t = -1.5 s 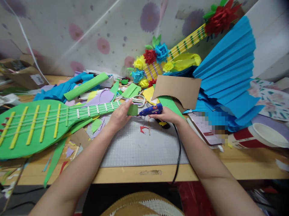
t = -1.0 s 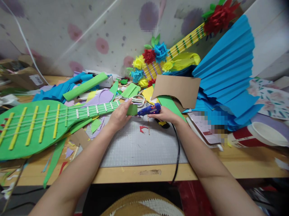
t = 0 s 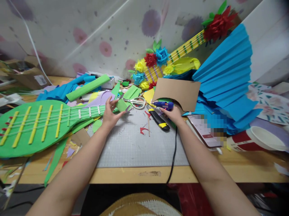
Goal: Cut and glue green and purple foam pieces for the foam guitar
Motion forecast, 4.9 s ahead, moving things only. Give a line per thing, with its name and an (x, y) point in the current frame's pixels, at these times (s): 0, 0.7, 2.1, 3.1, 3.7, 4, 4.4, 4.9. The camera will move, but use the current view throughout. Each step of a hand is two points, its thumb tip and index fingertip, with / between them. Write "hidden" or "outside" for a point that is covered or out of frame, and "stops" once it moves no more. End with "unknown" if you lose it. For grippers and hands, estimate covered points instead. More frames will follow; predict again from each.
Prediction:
green foam and cardboard headstock: (122, 106) (128, 109) (127, 110) (129, 110) (130, 112) stops
left hand: (126, 112)/(113, 96) (130, 116)/(123, 99) (132, 116)/(126, 100) (129, 116)/(125, 104) (124, 115)/(124, 105) (125, 117)/(125, 103) (125, 120)/(124, 100) (126, 119)/(123, 100)
right hand: (159, 109)/(163, 111) (132, 119)/(135, 113) (132, 116)/(133, 114) (131, 117)/(131, 108) (131, 123)/(134, 102) (132, 124)/(133, 103) (132, 123)/(132, 105) (133, 123)/(134, 102)

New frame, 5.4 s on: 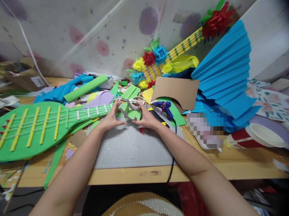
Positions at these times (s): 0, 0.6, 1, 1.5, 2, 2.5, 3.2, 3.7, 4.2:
green foam guitar: (47, 127) (47, 127) (47, 127) (47, 127) (47, 126) (43, 126) (60, 130) stops
green foam and cardboard headstock: (131, 113) (132, 112) (132, 112) (134, 110) (130, 110) (130, 111) (134, 108) stops
left hand: (127, 123)/(121, 100) (113, 106)/(113, 106) (117, 107)/(117, 115) (127, 114)/(127, 107) (114, 106)/(108, 103) (112, 110)/(110, 102) (122, 116)/(121, 108) (123, 123)/(124, 111) (130, 119)/(129, 104)
right hand: (133, 122)/(135, 101) (129, 121)/(138, 103) (139, 115)/(139, 112) (138, 117)/(138, 114) (135, 119)/(135, 116) (136, 110)/(140, 107) (138, 108)/(142, 109) (136, 117)/(140, 109) (135, 118)/(137, 102)

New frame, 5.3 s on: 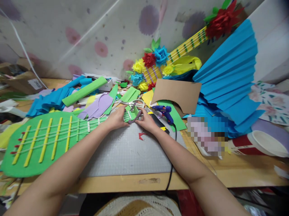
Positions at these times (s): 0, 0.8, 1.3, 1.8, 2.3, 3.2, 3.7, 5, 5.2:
green foam guitar: (61, 137) (61, 137) (58, 135) (58, 135) (58, 135) (56, 137) (56, 139) (45, 134) (45, 134)
green foam and cardboard headstock: (132, 113) (133, 113) (134, 112) (134, 112) (134, 112) (134, 112) (133, 112) (115, 96) (115, 94)
left hand: (129, 125)/(129, 106) (129, 124)/(129, 107) (108, 100)/(106, 98) (106, 101)/(100, 106) (103, 105)/(101, 105) (127, 120)/(122, 104) (128, 123)/(123, 104) (115, 102)/(104, 88) (105, 90)/(102, 84)
right hand: (136, 121)/(137, 109) (141, 119)/(140, 112) (150, 110)/(151, 114) (145, 108)/(147, 112) (144, 115)/(144, 118) (142, 119)/(142, 121) (140, 122)/(141, 122) (177, 104)/(194, 93) (178, 107)/(196, 95)

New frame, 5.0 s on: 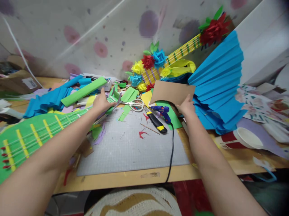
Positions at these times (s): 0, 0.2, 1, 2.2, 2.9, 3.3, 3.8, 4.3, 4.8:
green foam and cardboard headstock: (115, 96) (115, 95) (115, 95) (115, 95) (115, 95) (120, 99) (125, 100) stops
large cardboard sheet with curved cutout: (173, 94) (173, 92) (164, 86) (170, 93) stops
small brown cardboard strip: (87, 148) (87, 148) (83, 149) (127, 112) (131, 104) (128, 96) (122, 103) stops
left hand: (116, 102)/(104, 88) (106, 91)/(103, 85) (92, 139)/(99, 133) (123, 110)/(126, 109) (117, 105)/(108, 92) (119, 110)/(113, 97) (122, 115)/(118, 102) stops
right hand: (174, 104)/(189, 94) (174, 106)/(190, 95) (170, 101)/(178, 96) (155, 101)/(157, 96) (134, 106)/(133, 107) (132, 101)/(132, 102) (127, 106)/(127, 107) (127, 105)/(127, 106) (128, 106)/(128, 105)

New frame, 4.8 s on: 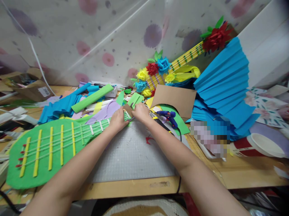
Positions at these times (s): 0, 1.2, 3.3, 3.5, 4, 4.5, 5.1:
green foam and cardboard headstock: (131, 106) (132, 105) (122, 102) stops
large cardboard sheet with curved cutout: (175, 98) (175, 98) (176, 83) (170, 81) (130, 132) (136, 141) (126, 128)
small brown cardboard strip: (128, 110) (129, 109) (99, 105) (99, 105) (99, 105) (99, 105) hidden
black and yellow utility knife: (166, 126) (166, 126) (166, 126) (166, 126) hidden hidden (153, 122)
left hand: (128, 120)/(125, 107) (133, 114)/(125, 100) (128, 100)/(127, 102) (127, 94)/(125, 93) (136, 134)/(131, 116) (145, 150)/(139, 125) (128, 135)/(124, 115)
right hand: (134, 111)/(134, 110) (134, 107)/(136, 107) (194, 91)/(193, 94) (188, 88)/(192, 91) (142, 120)/(145, 122) (149, 130)/(151, 129) (147, 122)/(147, 118)

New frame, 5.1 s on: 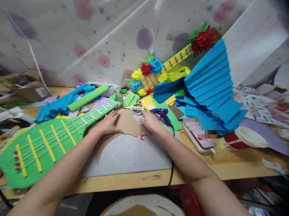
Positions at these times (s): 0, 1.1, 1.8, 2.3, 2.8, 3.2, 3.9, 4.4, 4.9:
large cardboard sheet with curved cutout: (121, 125) (118, 132) stops
black and yellow utility knife: (147, 119) (132, 118) (124, 117) (124, 118) (124, 118) (124, 118) (125, 117) (122, 117) (125, 120)
left hand: (123, 132)/(120, 113) (129, 132)/(123, 118) (126, 130)/(123, 117) (123, 125)/(121, 118) stops
right hand: (142, 119)/(141, 115) (132, 120)/(131, 115) (128, 123)/(125, 118) (127, 122)/(125, 120) (128, 122)/(126, 118) (126, 120)/(126, 120) (130, 121)/(128, 117) (125, 122)/(124, 119) (129, 125)/(129, 121)

